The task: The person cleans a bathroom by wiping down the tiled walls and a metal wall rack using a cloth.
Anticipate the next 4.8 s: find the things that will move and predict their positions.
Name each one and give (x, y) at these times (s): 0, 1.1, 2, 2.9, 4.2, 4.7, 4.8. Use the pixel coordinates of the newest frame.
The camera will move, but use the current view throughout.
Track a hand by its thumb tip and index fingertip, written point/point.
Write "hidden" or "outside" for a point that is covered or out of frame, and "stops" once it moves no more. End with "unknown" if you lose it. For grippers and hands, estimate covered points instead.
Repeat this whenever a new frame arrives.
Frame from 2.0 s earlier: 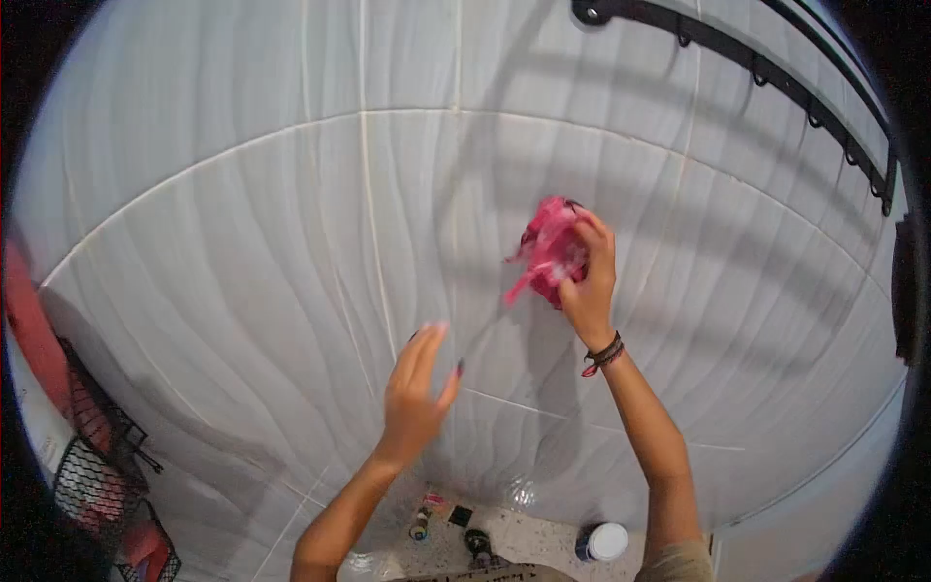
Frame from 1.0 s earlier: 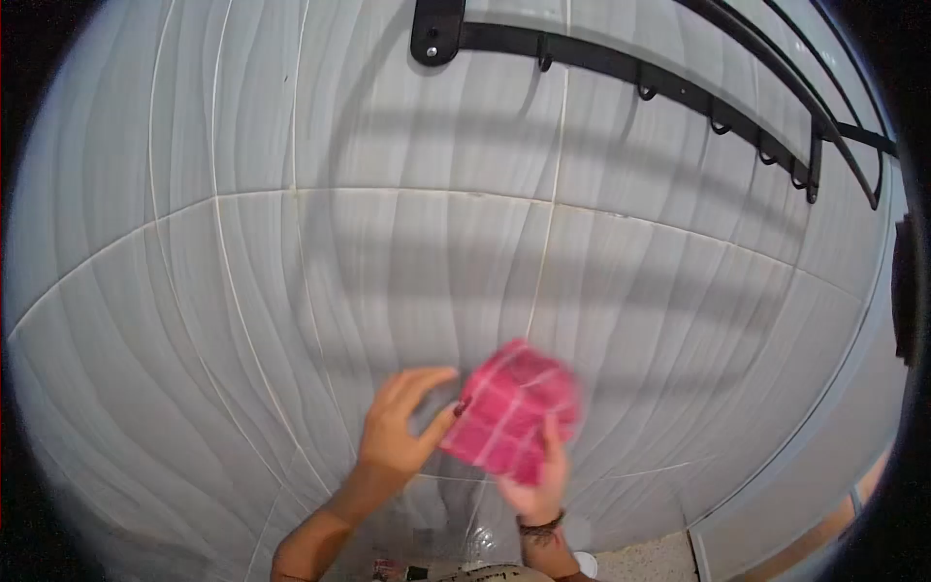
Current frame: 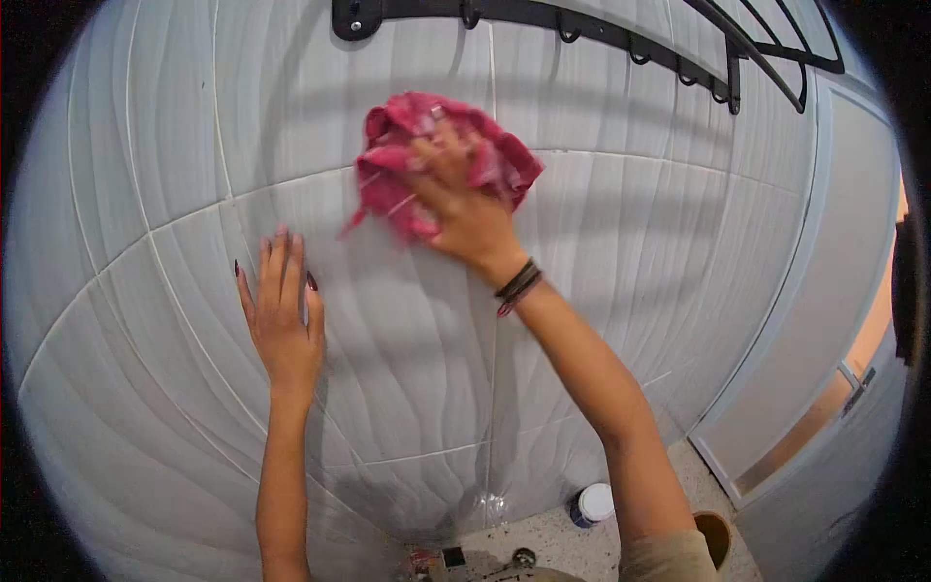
pink striped cloth: (439, 163) (689, 157) (577, 246) (298, 241) outside (236, 260) (319, 269)
left hand: (305, 285)/(297, 238) (505, 256)/(508, 205) (512, 296)/(502, 253) (339, 253)/(319, 195) outside (254, 238)/(235, 200) (332, 270)/(337, 224)
right hand: (407, 212)/(410, 154) (665, 171)/(680, 143) (552, 300)/(552, 255) (503, 302)/(524, 265) (377, 197)/(395, 139) (376, 172)/(386, 119) (380, 174)/(382, 124)

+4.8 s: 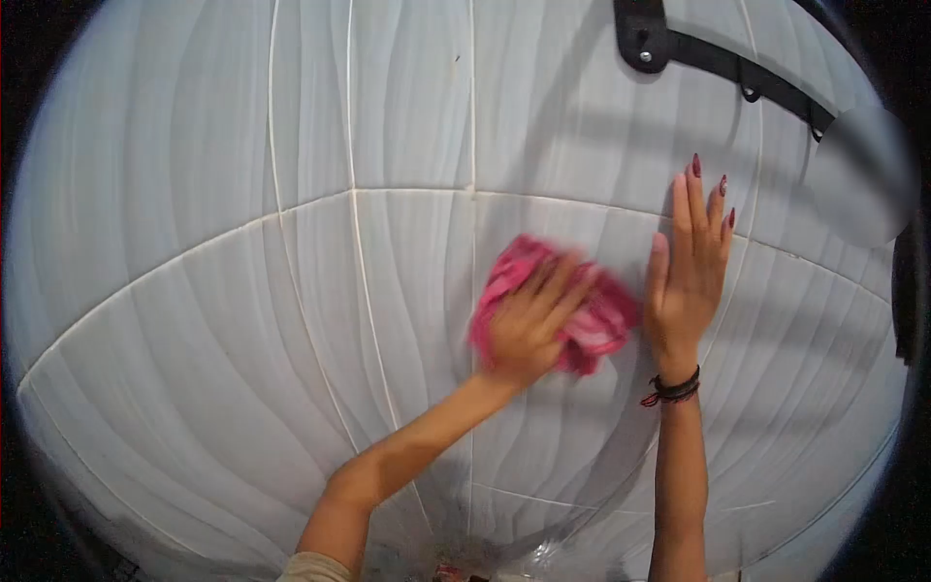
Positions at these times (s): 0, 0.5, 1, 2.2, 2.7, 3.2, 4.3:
pink striped cloth: (553, 306) (483, 262) (508, 277) (545, 322) (770, 343) (487, 413) (542, 251)
left hand: (563, 310)/(592, 266) (514, 267)/(496, 213) (551, 287)/(528, 234) (579, 277)/(578, 230) (775, 362)/(806, 331) (533, 401)/(528, 368) (568, 264)/(529, 198)
right hand: (659, 231)/(677, 178) (677, 322)/(706, 276) (663, 427)/(702, 394) (789, 435)/(821, 424) (784, 454)/(828, 423) (671, 473)/(719, 438) (498, 355)/(503, 294)

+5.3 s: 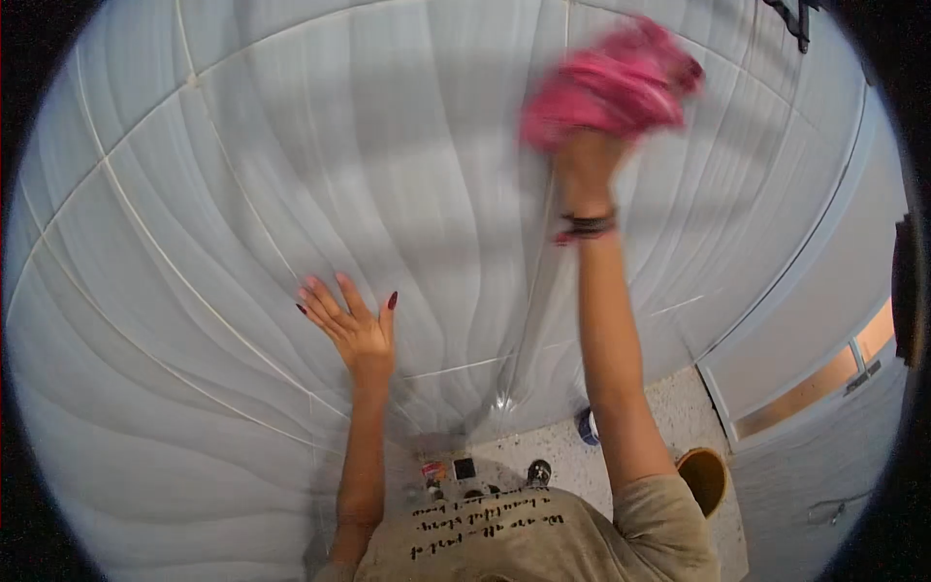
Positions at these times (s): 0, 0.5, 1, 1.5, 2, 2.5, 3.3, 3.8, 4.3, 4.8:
pink striped cloth: (611, 90) (589, 122) (400, 349) (404, 387) (286, 346) (221, 257) (146, 285) (80, 232) (45, 224) hidden
left hand: (386, 296)/(340, 273) (357, 368)/(333, 345) (332, 428)/(307, 411) (341, 436)/(316, 424) (351, 436)/(325, 427) (331, 401)/(302, 381) (358, 457)/(331, 445) (374, 483)/(349, 466) (375, 475)/(351, 458) (362, 474)/(336, 459)
right hand: (546, 115)/(583, 74) (520, 148)/(563, 108) (412, 380)/(385, 351) (410, 394)/(393, 379) (291, 370)/(276, 348) (223, 291)/(199, 253) (140, 324)/(119, 277) (78, 269)/(54, 230) unknown

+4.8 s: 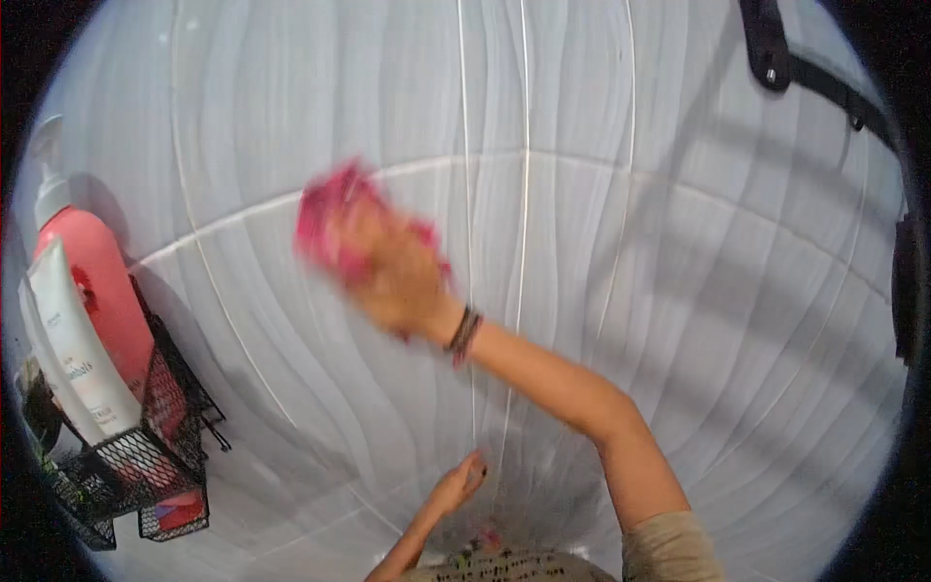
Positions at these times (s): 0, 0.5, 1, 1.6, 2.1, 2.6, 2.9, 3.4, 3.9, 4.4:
pink striped cloth: (359, 233) outside (549, 246) (557, 434) (581, 453) (572, 458) (572, 454) (584, 307) (589, 272) (585, 357)
left hand: (480, 476)/(478, 452) (479, 447)/(480, 421) (523, 441)/(530, 416) (551, 443)/(572, 443) (570, 456)/(573, 440) (558, 457)/(565, 446) (565, 456)/(563, 442) (580, 333)/(578, 298) (612, 299)/(594, 260) (582, 366)/(575, 346)
right hand: (352, 262)/(341, 220) outside (533, 266)/(535, 234) (559, 457)/(556, 442) unknown

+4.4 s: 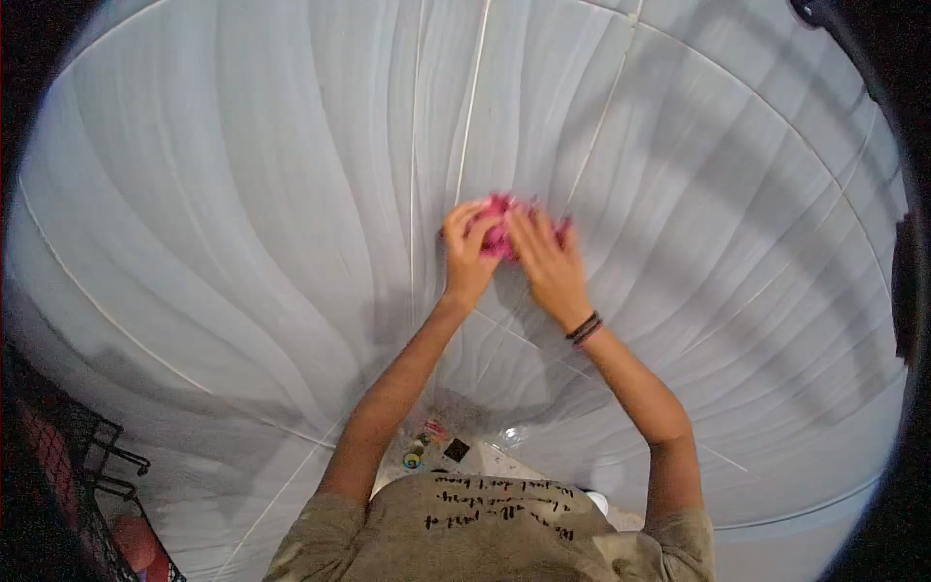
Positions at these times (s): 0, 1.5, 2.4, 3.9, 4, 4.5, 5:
pink striped cloth: (512, 228) (550, 61) (462, 349) (404, 410) (422, 372) (449, 339) (430, 363)
left hand: (507, 240)/(498, 215) (476, 348)/(471, 323) (452, 388)/(454, 378) (393, 451)/(386, 442) (395, 453)/(386, 442) (395, 447)/(389, 440) (396, 445)/(390, 440)
right hand: (523, 252)/(514, 214) (520, 101)/(512, 62) (455, 360)/(452, 352) (404, 415)/(401, 408) (410, 380)/(413, 367) (426, 350)/(433, 335) (413, 374)/(416, 361)

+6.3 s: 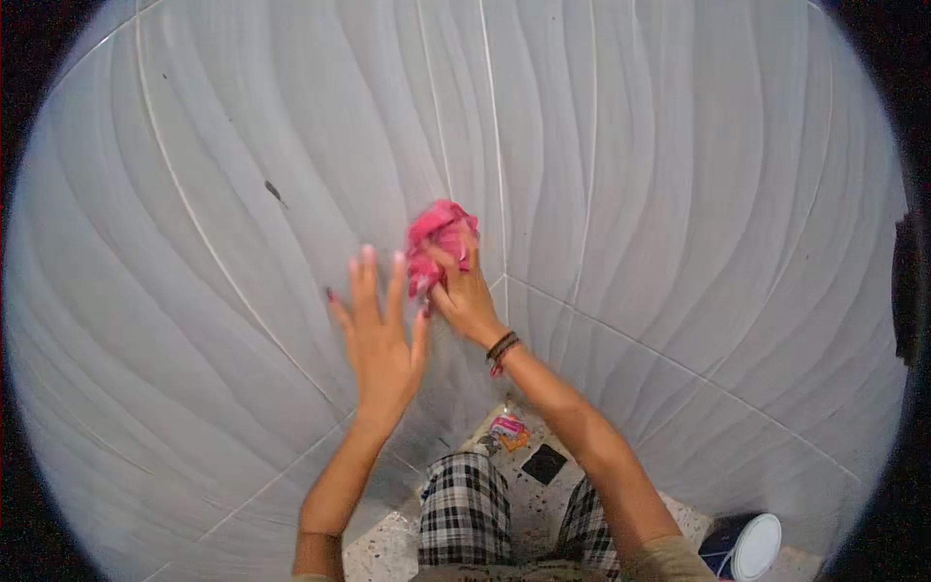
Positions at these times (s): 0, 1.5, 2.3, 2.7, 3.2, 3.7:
pink striped cloth: (441, 244) (550, 280) (627, 206) (586, 161) (640, 134) (785, 162)
left hand: (417, 310)/(395, 259) (493, 303)/(462, 253) (561, 344)/(552, 307) (571, 344)/(565, 311) stops
right hand: (422, 278)/(427, 232) (624, 252)/(575, 235) (615, 264)/(591, 220) (573, 202)/(565, 168) (610, 168)/(607, 134) (749, 172)/(768, 145)

